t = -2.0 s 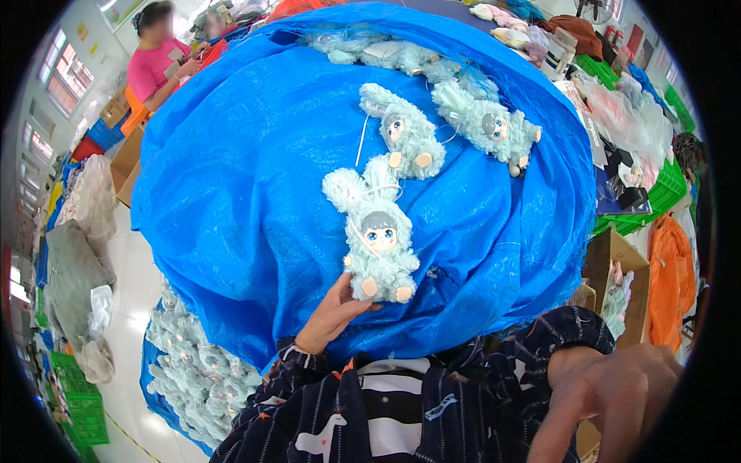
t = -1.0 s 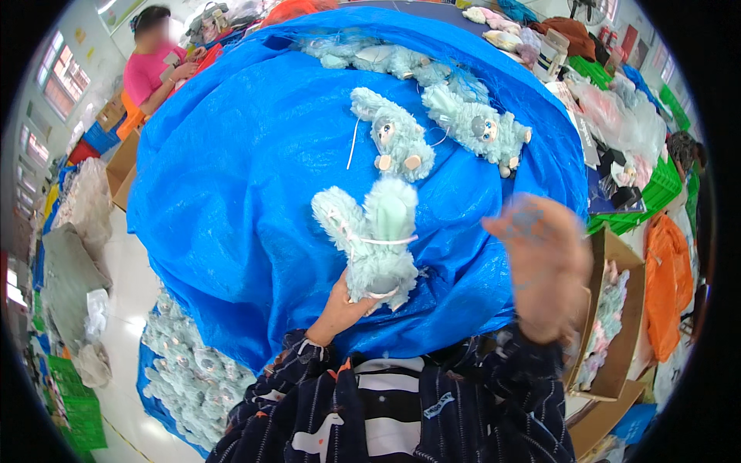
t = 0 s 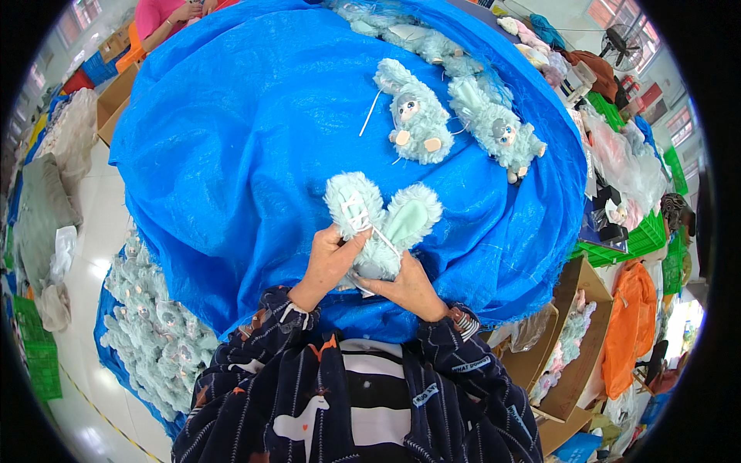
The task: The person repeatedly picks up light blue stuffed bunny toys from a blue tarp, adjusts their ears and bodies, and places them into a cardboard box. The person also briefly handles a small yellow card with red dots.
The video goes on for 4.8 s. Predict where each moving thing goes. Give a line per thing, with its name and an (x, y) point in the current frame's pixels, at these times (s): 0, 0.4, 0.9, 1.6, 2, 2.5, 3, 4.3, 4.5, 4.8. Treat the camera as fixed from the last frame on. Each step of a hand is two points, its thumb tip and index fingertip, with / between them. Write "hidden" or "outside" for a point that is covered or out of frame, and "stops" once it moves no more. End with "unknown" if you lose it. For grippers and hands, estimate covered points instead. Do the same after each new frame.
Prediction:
light blue plush bunny doll: (377, 248) (372, 247) (389, 243) (405, 255) (372, 249) (371, 196) (386, 203) (630, 302) (614, 351) hidden
left hand: (364, 234)/(369, 227) (349, 223)/(360, 207) (373, 283)/(374, 238) (378, 286)/(380, 248) (364, 286)/(362, 247) (377, 246)/(378, 222) (384, 262)/(388, 237) (353, 229)/(361, 231) (380, 245)/(388, 245) (377, 259)/(384, 260)
right hand: (365, 283)/(376, 243) (367, 286)/(378, 242) (381, 284)/(395, 233) (423, 244)/(415, 222) (418, 261)/(411, 229) (386, 279)/(399, 260) (393, 271)/(407, 269) (612, 347)/(613, 338) (613, 309)/(613, 294) (461, 191)/(465, 170)

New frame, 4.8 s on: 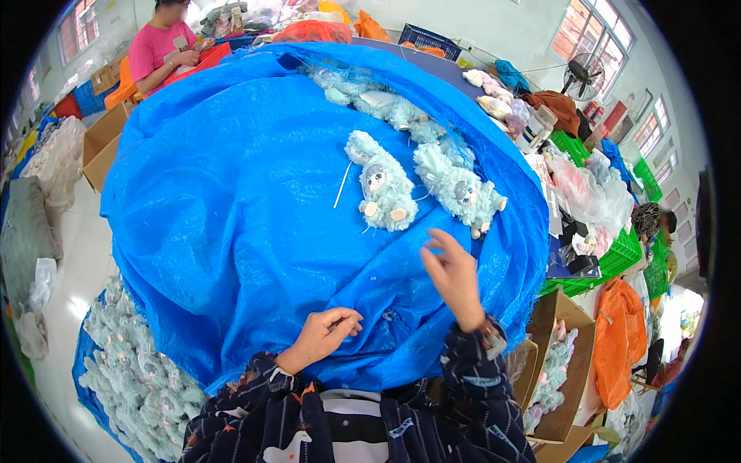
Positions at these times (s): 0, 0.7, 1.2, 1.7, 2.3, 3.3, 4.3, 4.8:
light blue plush bunny doll: (382, 184) (332, 273) (326, 286) (335, 283) (329, 283) (334, 275) (333, 263) (346, 264)
left hand: (353, 319)/(359, 319) (334, 300)/(350, 290) (341, 326)/(343, 314) (343, 318)/(344, 296) (331, 312)/(342, 297) (345, 302)/(348, 286) (338, 285)/(350, 276) (343, 274)/(361, 272)
right hand: (427, 253)/(431, 234) (368, 325)/(375, 311) (390, 318)/(388, 326) (378, 332)/(385, 332) (389, 319)/(385, 330) (371, 328)/(369, 319) (379, 329)/(392, 308) (377, 311)/(378, 290)

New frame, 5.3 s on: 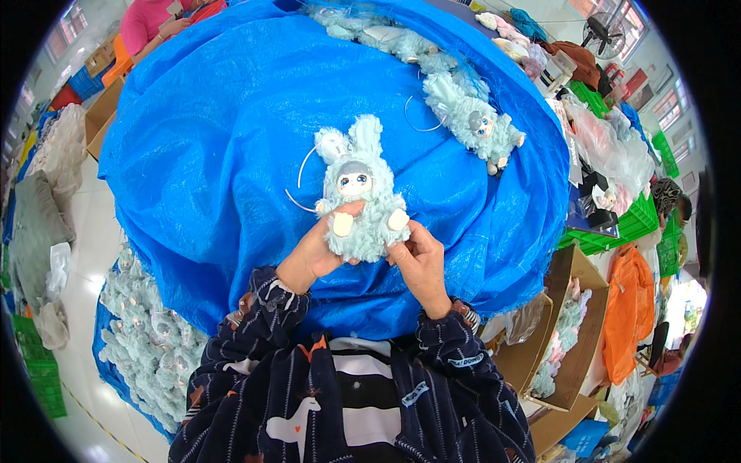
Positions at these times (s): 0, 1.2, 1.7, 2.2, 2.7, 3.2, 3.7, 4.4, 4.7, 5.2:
light blue plush bunny doll: (359, 194) (359, 188) (354, 181) (334, 162) (326, 158) (328, 158) (325, 154) (321, 147) stops
large blue tarp: (287, 176) (287, 176) (287, 176) (419, 188) (398, 185) (389, 185) (388, 188) (385, 175) stops
left hand: (354, 202)/(377, 208) (360, 235)/(342, 209) (338, 225)/(338, 209) (329, 206)/(329, 194) (319, 203)/(321, 192) (321, 200)/(323, 190) (316, 197)/(321, 189) (308, 186)/(315, 181) (303, 185)/(312, 180) (308, 192)/(314, 185)
right hand: (388, 242)/(388, 224) (378, 243)/(385, 230) (372, 257)/(365, 237) (562, 214)/(571, 213) (461, 186)/(454, 180) (443, 190)/(433, 183) (449, 204)/(444, 192) (448, 215)/(440, 199) (445, 215)/(438, 202) (448, 224)/(439, 213)

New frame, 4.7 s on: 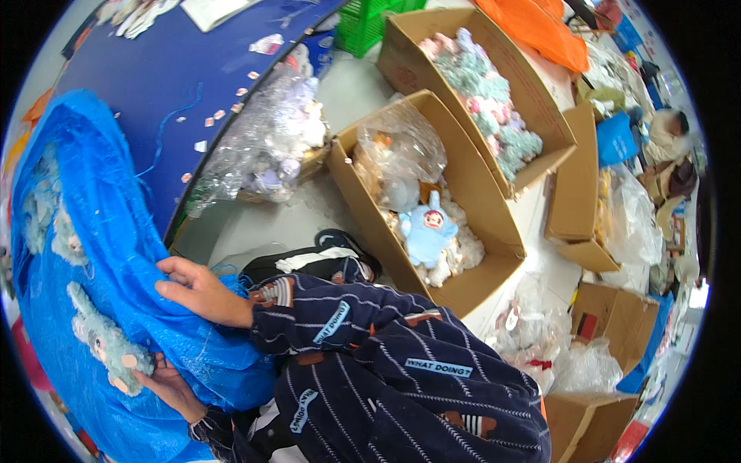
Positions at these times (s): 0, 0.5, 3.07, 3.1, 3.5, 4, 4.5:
light blue plush bunny doll: (109, 344) (109, 342) (122, 339) stops
large blue tarp: (130, 301) (130, 294) (122, 258) stops
white and gray notebook: (220, 9) (220, 9) outside (172, 7) (192, 23) stops
left hand: (134, 370)/(136, 347) (139, 369)/(139, 350) (154, 351)/(153, 342) (154, 350)/(153, 341) (151, 341)/(150, 334) stops
right hand: (160, 286)/(154, 272) (174, 280)/(169, 271) outside (216, 19)/(198, 10) (231, 1)/outside outside outside

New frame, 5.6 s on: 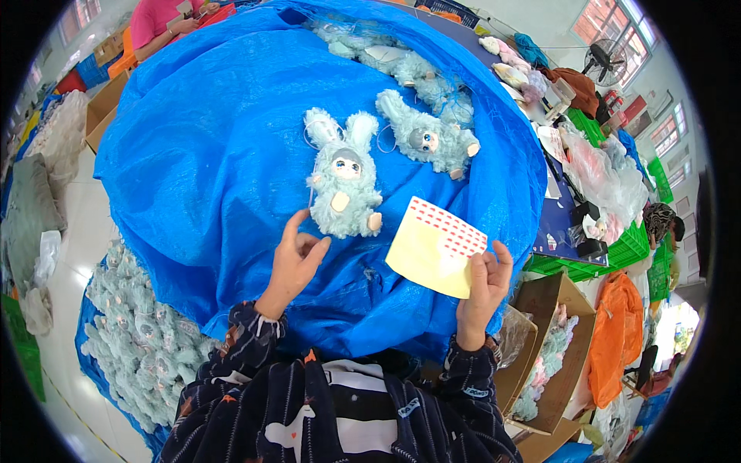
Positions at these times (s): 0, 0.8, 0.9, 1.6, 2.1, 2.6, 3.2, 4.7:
yellow sticker sheet with red dots: (435, 248) (387, 284) (383, 284) (366, 293) (468, 255) (548, 211) stops
left hand: (325, 242)/(314, 219) (372, 274)/(378, 268) (369, 282)/(374, 275) (345, 284)/(349, 276) (314, 246)/(320, 233) (338, 225)/(332, 197) (362, 232)/(364, 209) (353, 229)/(355, 214)
right hand: (480, 260)/(494, 242) (394, 292)/(394, 274) (386, 284)/(386, 266) (425, 273)/(424, 268) (512, 271)/(506, 268) (560, 235)/(557, 237) (389, 249)/(393, 240) (367, 227)/(377, 208)

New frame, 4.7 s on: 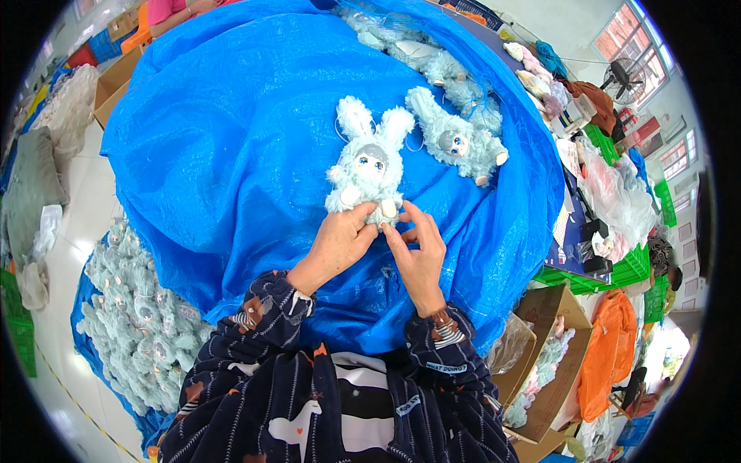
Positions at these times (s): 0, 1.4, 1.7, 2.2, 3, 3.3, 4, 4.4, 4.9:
light blue plush bunny doll: (369, 169) (376, 176) (375, 173) (376, 171) (379, 174) (373, 178) (339, 188) (503, 304) (592, 379)
left hand: (374, 227)/(376, 211) (379, 239)/(377, 221) (380, 238)/(377, 222) (378, 230)/(378, 221) (347, 227)/(344, 205) (359, 225)/(357, 201) (309, 248)/(300, 226) (297, 232)/(301, 233) (310, 231)/(311, 235)
right hand: (391, 226)/(402, 208) (397, 219)/(388, 226) (397, 219)/(388, 225) (395, 219)/(389, 226) (398, 219)/(390, 226) (398, 223)/(391, 227) (377, 247)/(379, 235) (535, 322)/(540, 311) (585, 392)/(587, 391)

